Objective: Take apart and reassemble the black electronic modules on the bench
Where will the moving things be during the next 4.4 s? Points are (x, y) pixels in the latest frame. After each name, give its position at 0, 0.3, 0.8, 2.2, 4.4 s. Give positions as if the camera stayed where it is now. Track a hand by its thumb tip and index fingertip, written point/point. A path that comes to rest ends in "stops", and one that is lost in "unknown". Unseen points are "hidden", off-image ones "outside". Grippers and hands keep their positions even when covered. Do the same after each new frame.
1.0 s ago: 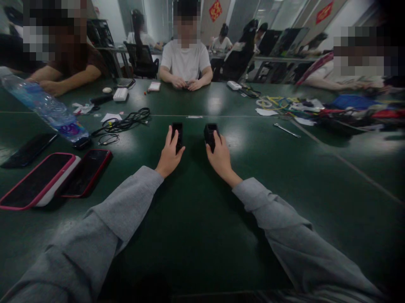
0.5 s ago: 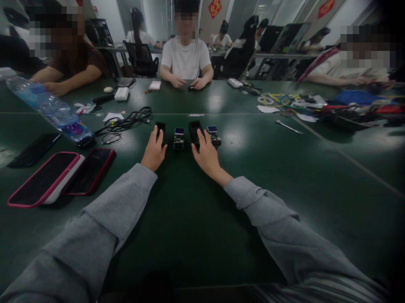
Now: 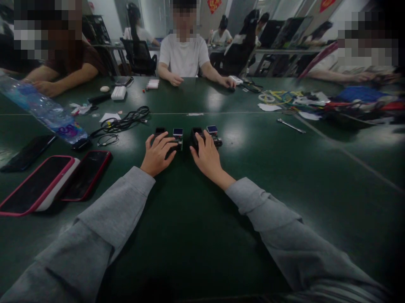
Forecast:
circuit board with small screen: (214, 136) (214, 136) (214, 136) (213, 136) outside
left hand: (174, 151)/(177, 144) (175, 153)/(181, 146) (156, 140)/(158, 135) (151, 139)/(153, 135) (150, 140)/(154, 136)
right hand: (193, 147)/(197, 134) (196, 148)/(195, 137) (185, 156)/(177, 145) (213, 144)/(212, 138) (304, 172)/(331, 147)

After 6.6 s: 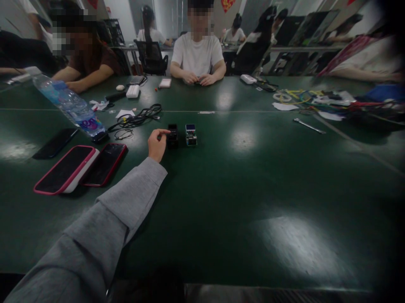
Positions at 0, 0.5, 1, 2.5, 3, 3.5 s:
black plastic module casing: (173, 136) (173, 136) (173, 136) (174, 136) (174, 136) (184, 137)
black plastic module casing: hidden hidden (309, 172) (182, 166) stops
circuit board with small screen: (191, 136) (191, 136) (191, 136) (200, 140) (262, 159) outside
left hand: (163, 136)/(169, 133) (164, 136)/(170, 133) (165, 136)/(170, 134) (172, 137)/(172, 132) stops

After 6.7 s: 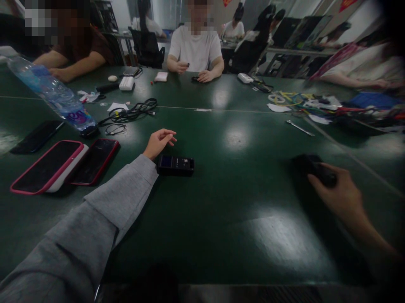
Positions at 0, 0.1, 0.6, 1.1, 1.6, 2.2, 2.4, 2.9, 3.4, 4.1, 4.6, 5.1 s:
black plastic module casing: (315, 169) (273, 155) (181, 147) (181, 146) (181, 144) (182, 143) (183, 143) (184, 143) (192, 140) (195, 137) stops
black plastic module casing: (177, 165) (177, 165) (177, 165) (176, 165) (178, 156) (181, 154) (182, 154) (183, 154) (187, 147) (184, 139) stops
left hand: (173, 135)/(175, 135) (173, 135)/(175, 135) (175, 133)/(177, 134) (176, 134)/(178, 138) (176, 134)/(178, 139) (167, 124)/(179, 129) (169, 126)/(180, 130) (169, 128)/(181, 130) (183, 144)/(176, 131) (178, 129)/(180, 124) (182, 133)/(180, 124) (181, 132)/(179, 124)
right hand: (296, 169)/(306, 157) (271, 161)/(277, 149) (186, 152)/(183, 139) (187, 162)/(184, 146) (184, 165)/(180, 150) (181, 165)/(190, 135) (182, 165)/(191, 136) (182, 165)/(190, 137) (187, 157)/(198, 134) (186, 162)/(193, 138) stops

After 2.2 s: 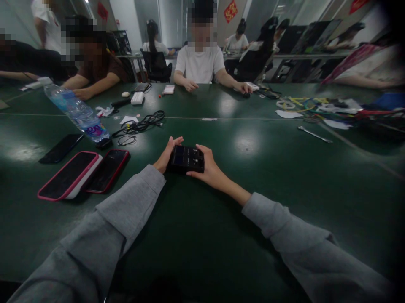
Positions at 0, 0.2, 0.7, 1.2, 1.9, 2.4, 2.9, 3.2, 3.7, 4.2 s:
black plastic module casing: (188, 152) (189, 152) (190, 152) (198, 149) (200, 146) (200, 146) stops
black plastic module casing: (187, 163) (188, 163) (188, 163) (192, 156) (189, 148) stops
left hand: (173, 135)/(184, 139) (175, 137)/(186, 139) (175, 138)/(186, 140) (188, 154)/(181, 141) (184, 139)/(186, 134) (188, 142)/(186, 134) (187, 142)/(185, 134) stops
right hand: (187, 174)/(196, 145) (187, 174)/(196, 145) (188, 174)/(196, 147) (192, 166)/(203, 144) (192, 171)/(199, 147) stops

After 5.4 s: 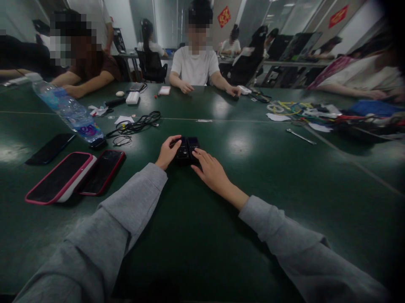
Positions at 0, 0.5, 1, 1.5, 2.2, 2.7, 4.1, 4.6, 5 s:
black plastic module casing: (194, 146) (193, 146) (193, 146) (193, 144) (195, 148) (201, 149) (192, 150) stops
right hand: (193, 165)/(191, 153) (194, 164)/(191, 153) (195, 161)/(190, 153) (192, 165)/(188, 150) (195, 161)/(194, 154) (204, 156)/(205, 143) (194, 167)/(192, 150) (193, 167)/(191, 151) (190, 171)/(188, 154)

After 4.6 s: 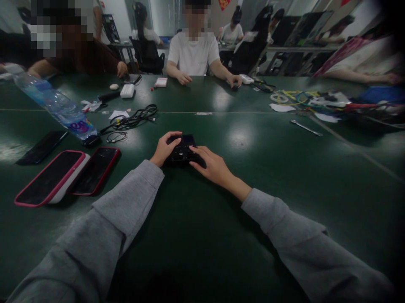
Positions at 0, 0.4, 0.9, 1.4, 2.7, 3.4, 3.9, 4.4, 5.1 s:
black plastic module casing: (189, 146) (190, 148) (193, 148) (194, 146) (218, 134) (218, 134) (219, 135) (222, 137) (219, 134)
black plastic module casing: (177, 151) (178, 153) (178, 153) (184, 179) stops
circuit board with small screen: hidden hidden hidden hidden (194, 146) (198, 139) (198, 140) (200, 135) (204, 135)
left hand: (180, 139)/(181, 134) (180, 139)/(181, 136) (174, 135)/(175, 133) (176, 131)/(179, 140) (176, 133)/(178, 139) (178, 134)/(180, 140) (183, 139)/(185, 143) stops
right hand: (191, 163)/(189, 147) (189, 167)/(186, 149) (193, 161)/(191, 148) (199, 156)/(195, 144) (199, 156)/(196, 142) (198, 145)/(196, 134) (216, 139)/(215, 131) (199, 148)/(192, 136) (218, 139)/(216, 130)

